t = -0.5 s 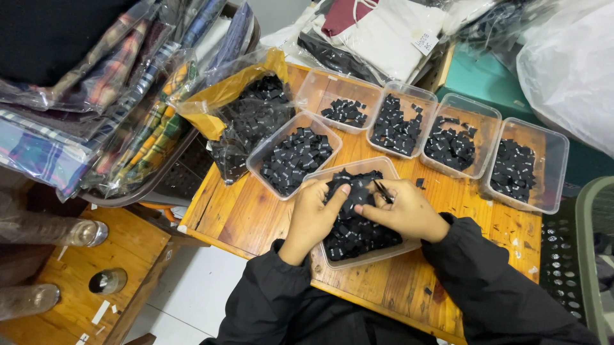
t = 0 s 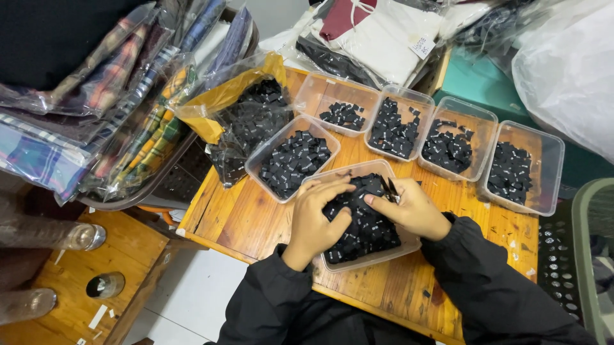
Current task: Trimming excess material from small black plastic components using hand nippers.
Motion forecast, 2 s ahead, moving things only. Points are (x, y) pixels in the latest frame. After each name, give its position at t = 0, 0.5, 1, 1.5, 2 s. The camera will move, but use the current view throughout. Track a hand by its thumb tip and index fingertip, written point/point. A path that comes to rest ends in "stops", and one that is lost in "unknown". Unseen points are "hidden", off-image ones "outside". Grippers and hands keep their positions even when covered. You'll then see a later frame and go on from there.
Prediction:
small black hand nippers: (390, 190) (383, 196) (377, 196) (374, 206) (378, 210)
left hand: (348, 212)/(354, 188) (358, 204)/(354, 201) (349, 202)/(353, 204) (356, 204)/(357, 205) (360, 203)/(357, 199)
right hand: (357, 196)/(369, 207) (365, 198)/(382, 218) (369, 202)/(380, 218) (362, 211)/(371, 226) (361, 218)/(368, 225)

